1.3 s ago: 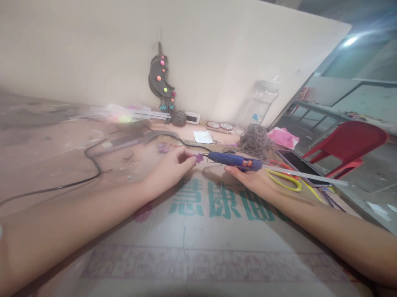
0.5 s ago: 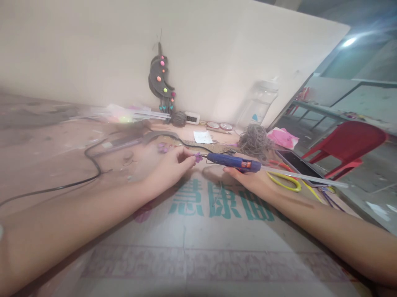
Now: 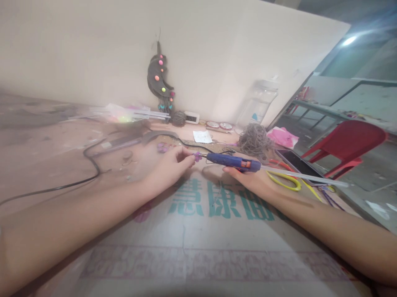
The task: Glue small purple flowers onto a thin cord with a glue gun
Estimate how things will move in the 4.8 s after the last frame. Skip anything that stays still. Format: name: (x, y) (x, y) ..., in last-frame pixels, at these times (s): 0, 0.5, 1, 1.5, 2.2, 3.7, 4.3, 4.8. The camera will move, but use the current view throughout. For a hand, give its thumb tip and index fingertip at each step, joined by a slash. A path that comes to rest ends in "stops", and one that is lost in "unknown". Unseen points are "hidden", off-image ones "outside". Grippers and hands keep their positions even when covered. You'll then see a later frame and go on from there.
blue hot glue gun: (234, 162) (232, 161) (251, 134) (216, 125) (218, 129) stops
small purple flower: (197, 157) (198, 157) (198, 157) (200, 159) (199, 157) (201, 160) (204, 165) (204, 165)
thin grey cord: (207, 163) (206, 169) (205, 169) (206, 171) (206, 168) (209, 170) stops
left hand: (198, 156)/(193, 162) (198, 156)/(194, 162) (198, 158)/(195, 163) (198, 160)/(194, 164) (199, 158)/(195, 162) (200, 161)/(195, 165) (202, 165)/(198, 170) (201, 166)/(198, 172)
right hand: (221, 167)/(223, 167) (222, 167)/(228, 166) (240, 141)/(237, 146) (215, 132)/(216, 131) (222, 152)/(220, 147) (222, 173)/(219, 174) (222, 166)/(217, 170) (221, 169)/(215, 166)

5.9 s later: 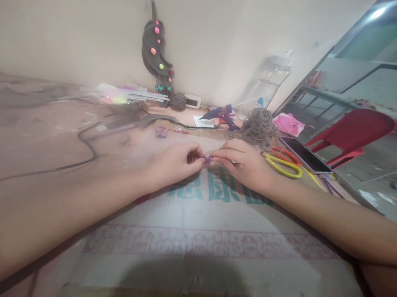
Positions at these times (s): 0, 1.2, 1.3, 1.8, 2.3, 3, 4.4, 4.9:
right hand: (216, 159)/(210, 158) (211, 161)/(208, 163) (211, 162)/(207, 163) (215, 157)/(206, 158) (214, 157)/(208, 152) (208, 155)/(211, 157) (211, 153)/(212, 157) (208, 157)/(213, 159)

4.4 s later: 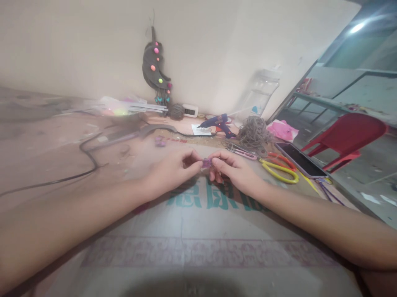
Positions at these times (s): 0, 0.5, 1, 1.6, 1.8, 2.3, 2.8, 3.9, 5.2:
left hand: (202, 164)/(200, 169) (204, 166)/(200, 172) (206, 165)/(203, 171) (207, 165)/(203, 172) (207, 159)/(202, 170) (205, 164)/(200, 173) (201, 153)/(202, 165) (193, 149)/(194, 148) (207, 160)/(206, 165)
right hand: (208, 161)/(209, 165) (206, 164)/(210, 167) (207, 165)/(210, 167) (206, 164)/(209, 167) (207, 164)/(211, 166) (203, 169)/(206, 172) (205, 165)/(208, 168) stops

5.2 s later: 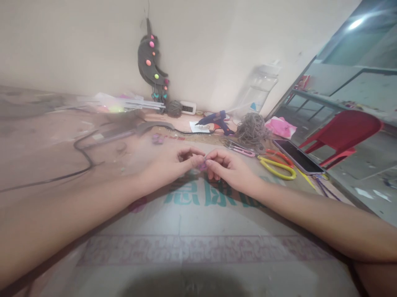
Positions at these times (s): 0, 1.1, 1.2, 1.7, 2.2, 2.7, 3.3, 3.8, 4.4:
small purple flower: (202, 165) (203, 158) (204, 157) (206, 160) (205, 158) (205, 159) (205, 162) stops
thin grey cord: hidden (215, 154) (213, 154) (216, 156) (215, 157) (215, 156) (214, 159) (213, 163) hidden
pink thread snips: (241, 150) (241, 150) (241, 150) (234, 147) (232, 146) (233, 144) (226, 143) (222, 156) (217, 161)
left hand: (205, 157)/(204, 163) (202, 161)/(199, 167) (201, 160)/(199, 167) (203, 161)/(200, 168) (202, 160)/(199, 167) (201, 162)/(199, 168) (203, 164)/(199, 171) stops
right hand: (204, 162)/(206, 166) (235, 129)/(230, 138) (235, 135)/(230, 137) (234, 149)/(229, 145) (237, 152)/(233, 153) (240, 147)/(232, 145) (229, 147)/(221, 138) (223, 160)/(217, 147) (218, 169)/(215, 159)

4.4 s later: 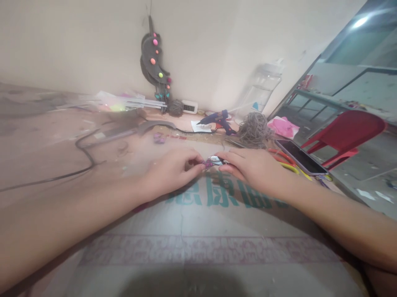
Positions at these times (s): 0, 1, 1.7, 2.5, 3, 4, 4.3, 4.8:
small purple flower: (208, 164) (208, 163) (210, 160) (210, 161) (209, 161) (206, 156) (205, 157) (205, 160)
pink thread snips: (221, 162) (229, 145) (226, 158) (226, 157) (225, 158) (235, 134) (222, 160) (229, 169)
left hand: (205, 166)/(200, 172) (206, 165)/(202, 170) (206, 162)/(203, 169) (207, 159)/(208, 160) (199, 151)/(198, 158) (203, 157)/(200, 163) (202, 158)/(199, 164) (202, 160)/(199, 166)
right hand: (220, 169)/(218, 159) (230, 149)/(223, 140) (213, 163)/(209, 164) (215, 160)/(214, 164) (214, 162)/(213, 165) (232, 140)/(225, 136) (223, 155)/(221, 157) (234, 140)/(229, 139)

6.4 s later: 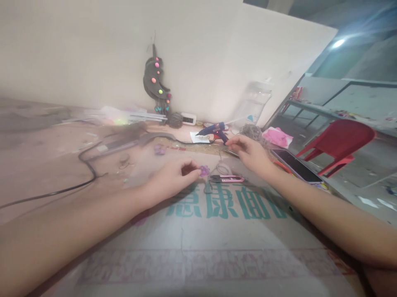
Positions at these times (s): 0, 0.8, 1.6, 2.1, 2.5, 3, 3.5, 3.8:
blue hot glue gun: (215, 130) hidden (236, 145) (244, 159) (236, 167) stops
small purple flower: (204, 171) (207, 176) (215, 195) (199, 164) stops
thin grey cord: (207, 185) (209, 189) (206, 180) (205, 175) (204, 173) stops
left hand: (201, 171)/(198, 178) (203, 175)/(202, 180) (211, 197)/(212, 198) (195, 165)/(192, 170) stops

